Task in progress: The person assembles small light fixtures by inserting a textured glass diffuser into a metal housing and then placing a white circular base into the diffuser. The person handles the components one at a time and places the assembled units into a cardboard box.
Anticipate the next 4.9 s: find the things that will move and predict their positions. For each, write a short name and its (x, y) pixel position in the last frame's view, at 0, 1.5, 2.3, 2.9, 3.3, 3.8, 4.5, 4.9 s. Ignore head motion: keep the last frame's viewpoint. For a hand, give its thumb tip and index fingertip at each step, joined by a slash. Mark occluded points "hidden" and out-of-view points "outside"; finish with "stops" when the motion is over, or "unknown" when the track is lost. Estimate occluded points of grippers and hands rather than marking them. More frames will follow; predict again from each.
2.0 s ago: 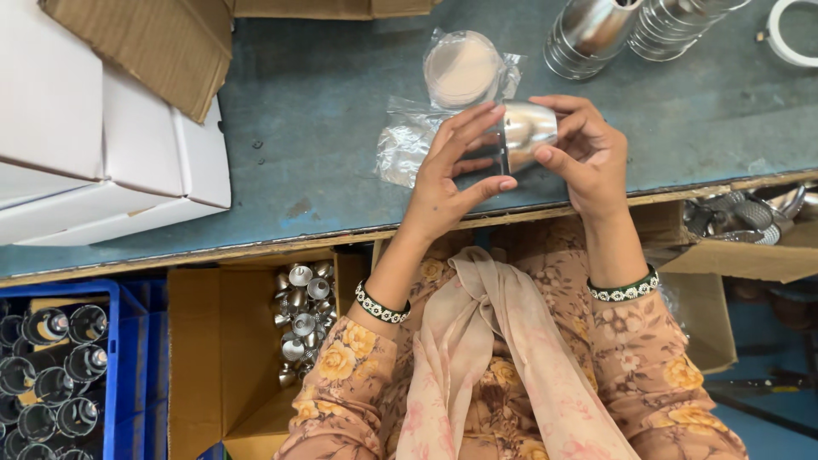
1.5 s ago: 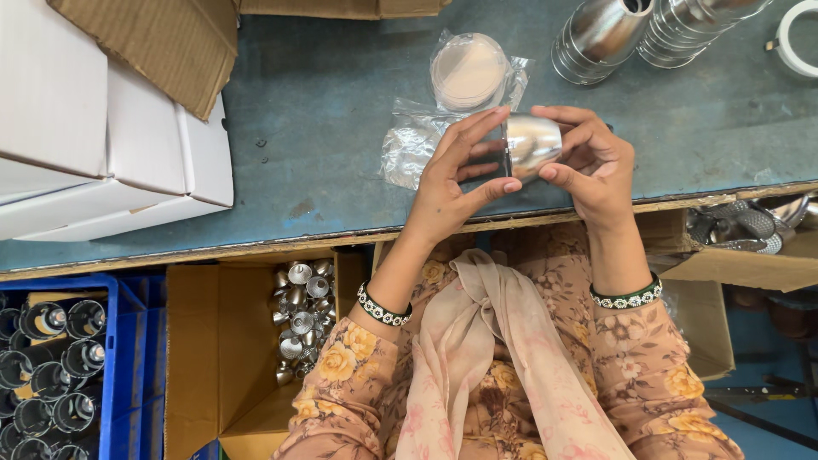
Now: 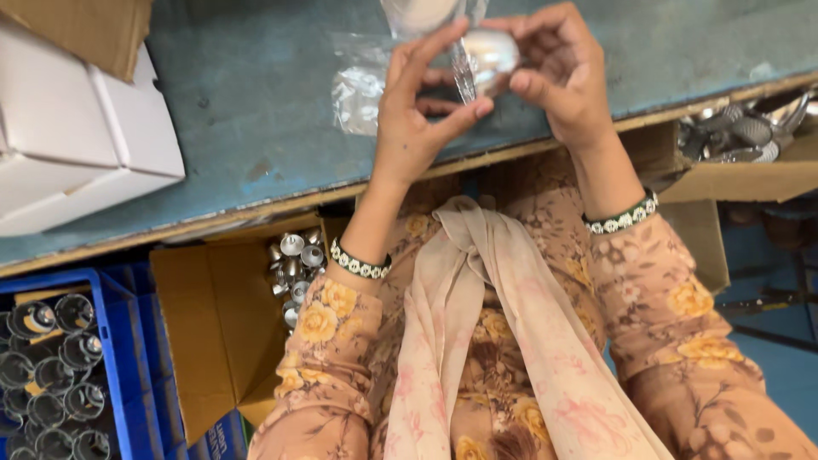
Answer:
silver reflector cup: (487, 61) (487, 83) (486, 88) (453, 76) (734, 179) hidden hidden hidden
clear round lens: (461, 70) (489, 100) (487, 98) (449, 83) (742, 183) hidden hidden hidden
left hand: (488, 107)/(456, 26) (480, 117)/(472, 48) (472, 95)/(476, 51) (431, 87)/(421, 41) (446, 100)/(441, 56) (455, 94)/(454, 66) (452, 91)/(450, 64) (440, 96)/(435, 69)
right hand: (515, 79)/(525, 29) (485, 99)/(492, 78) (483, 94)/(490, 62) (484, 94)/(490, 42) (765, 177)/(760, 149) (680, 127)/(703, 108) (715, 83)/(756, 53) (690, 165)/(672, 172)

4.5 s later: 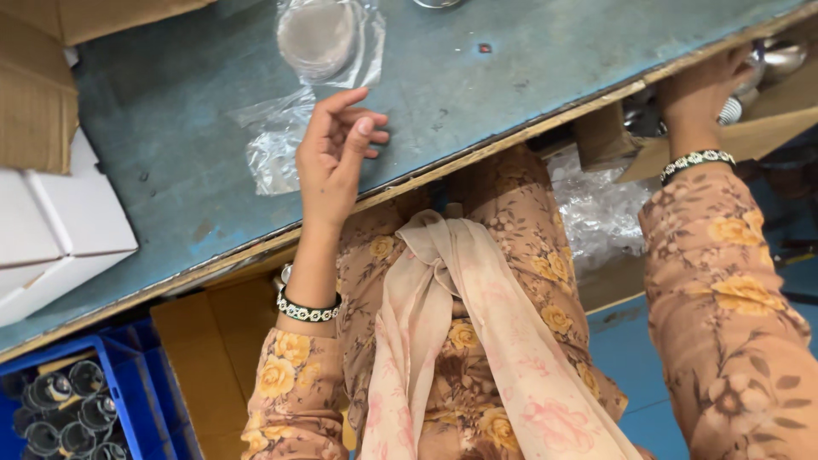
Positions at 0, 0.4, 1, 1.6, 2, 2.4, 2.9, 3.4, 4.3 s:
left hand: (366, 120)/(363, 93) (356, 126)/(348, 101) (373, 129)/(365, 107) (378, 132)/(370, 110) (364, 128)/(366, 115) (336, 36)/(332, 13) (366, 61)/outside (357, 65)/outside (362, 68)/outside
right hand: (659, 51)/(695, 12) (647, 139)/(633, 148) (451, 154)/(452, 120) (435, 109)/(437, 85) (433, 228)/(441, 221) (423, 31)/outside outside outside outside

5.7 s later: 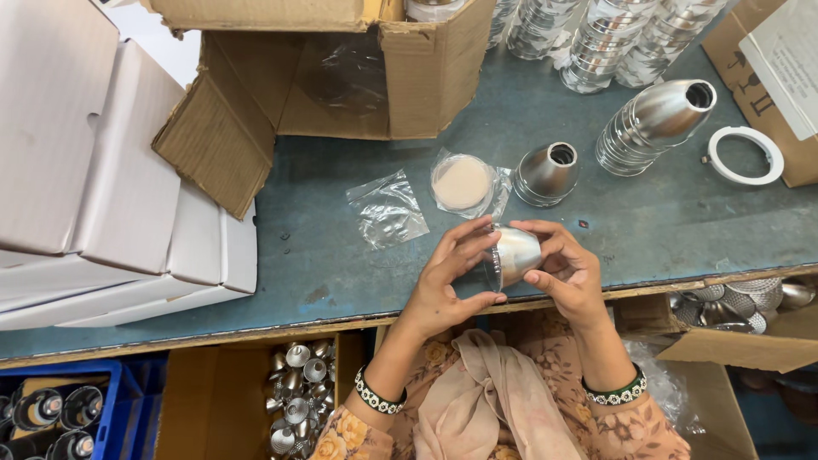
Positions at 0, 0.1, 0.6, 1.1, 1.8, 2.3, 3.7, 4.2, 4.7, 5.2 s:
silver reflector cup: (515, 256) (515, 257) (514, 259) (499, 262) (520, 257) (502, 263) (499, 278) (498, 275) (526, 258) (545, 323)
clear round lens: (492, 259) (493, 260) (495, 264) (498, 260) (522, 268) (502, 275) (501, 283) (500, 279) (531, 269) (544, 325)
left hand: (503, 303)/(499, 236) (504, 303)/(500, 236) (507, 303)/(502, 238) (504, 290)/(517, 250) (505, 282)/(498, 231) (501, 277)/(505, 243) (498, 267)/(499, 243) (499, 268)/(497, 241) (513, 293)/(505, 245) (488, 312)/(487, 252)
right hand: (528, 274)/(533, 263) (529, 275)/(534, 263) (532, 273)/(534, 266) (498, 282)/(508, 233) (520, 274)/(528, 243) (514, 275)/(518, 246) (515, 271)/(522, 256) (514, 268)/(521, 253) (560, 258)/(556, 240) (578, 310)/(556, 289)

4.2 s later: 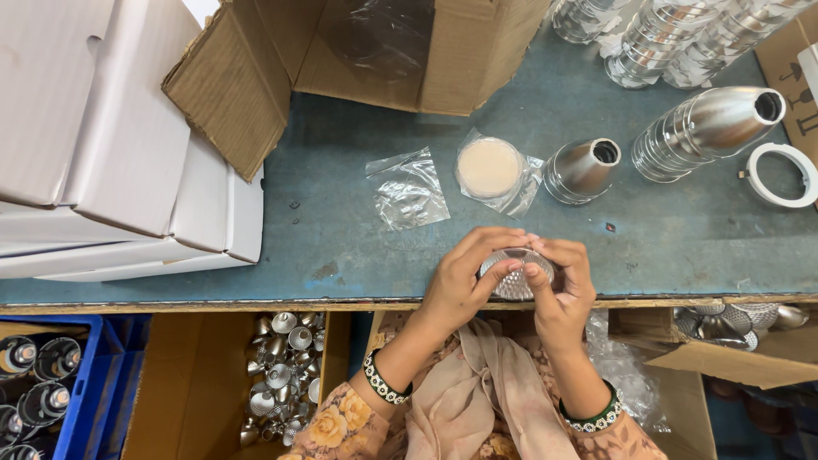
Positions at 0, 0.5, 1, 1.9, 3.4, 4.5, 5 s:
silver reflector cup: (516, 272) (548, 258) (550, 323) hidden hidden hidden hidden
silver reflector cup: (587, 167) (587, 167) (587, 167) (587, 167) (589, 230) stops
clear round lens: (516, 276) (550, 270) (552, 326) hidden hidden hidden hidden
left hand: (518, 265)/(521, 238) (529, 292)/(528, 242) (501, 308)/(507, 247) (508, 278)/(514, 259) (491, 192)/(492, 131) (476, 201)/(494, 131) (478, 185)/(485, 126)
right hand: (530, 266)/(539, 251) (581, 261)/(579, 242) (589, 315)/(568, 291) (805, 316)/outside (621, 229)/(591, 221) (617, 234)/(587, 226) (618, 234)/(584, 227)

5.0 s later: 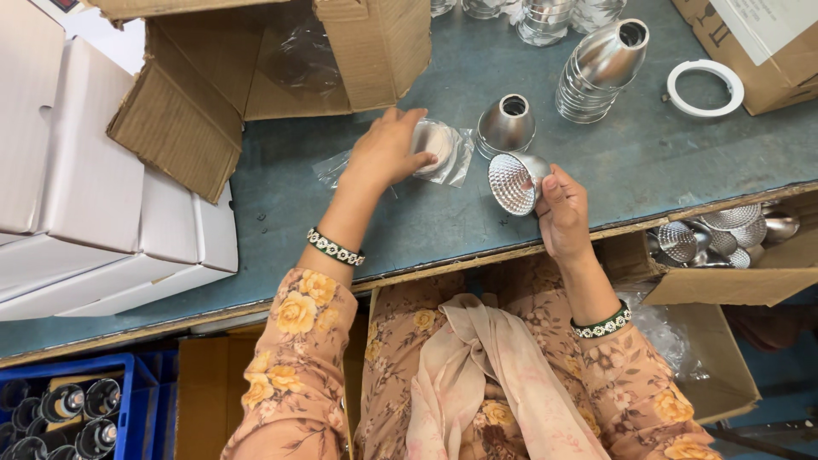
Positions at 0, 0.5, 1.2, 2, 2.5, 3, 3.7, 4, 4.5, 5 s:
silver reflector cup: (518, 183) (518, 183) (510, 187) (492, 200) (491, 201) (492, 204) (499, 209) (491, 206) (497, 206) (492, 199)
clear round lens: (432, 144) (418, 137) (457, 212) (480, 210) (480, 211) (481, 213) (506, 215) (500, 217) (507, 227) (503, 215)
left hand: (429, 166)/(422, 111) (433, 150)/(423, 96) (484, 234)/(463, 168) (493, 243)/(478, 180) (494, 244)/(478, 181) (495, 246)/(479, 181) (514, 252)/(486, 182) (497, 232)/(484, 184) (495, 234)/(491, 192) (490, 226)/(484, 185)
right hand: (555, 177)/(529, 180) (554, 179)/(534, 179) (525, 206)/(547, 157) (507, 215)/(514, 178) (504, 216)/(513, 179) (505, 216)/(513, 181) (506, 221)/(512, 179) (502, 224)/(507, 180) (497, 228)/(502, 213) (527, 213)/(532, 189)

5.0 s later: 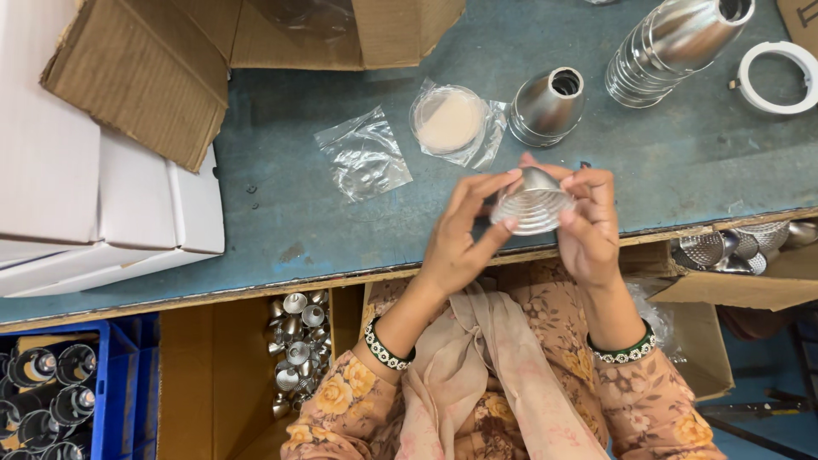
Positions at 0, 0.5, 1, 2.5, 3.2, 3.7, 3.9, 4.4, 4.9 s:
silver reflector cup: (532, 202) (527, 226) (559, 221) hidden hidden hidden hidden hidden hidden
silver reflector cup: (550, 102) (550, 102) (550, 102) (550, 102) (543, 99) (550, 85) (590, 57) (542, 154) (524, 201)
clear round lens: (532, 212) (527, 232) (559, 225) hidden hidden hidden hidden hidden hidden
clear round lens: hidden hidden hidden (456, 112) (448, 165) (448, 162) (447, 159) (465, 182) (488, 204)
left hand: (516, 224)/(514, 176) (519, 227)/(526, 201) (499, 225)/(492, 182) (456, 143)/(448, 74) (436, 185)/(447, 147) (402, 162)/(440, 157) (398, 158)/(446, 139) (463, 200)/(464, 140) (503, 245)/(496, 171)
right hand: (559, 212)/(567, 185) (527, 230)/(530, 212) (582, 220)/(574, 189) (577, 167)/(587, 148) (530, 110)/(573, 59) (548, 91)/(571, 71) (587, 81)/(600, 67) (602, 154)/(542, 125) (533, 229)/(556, 174)

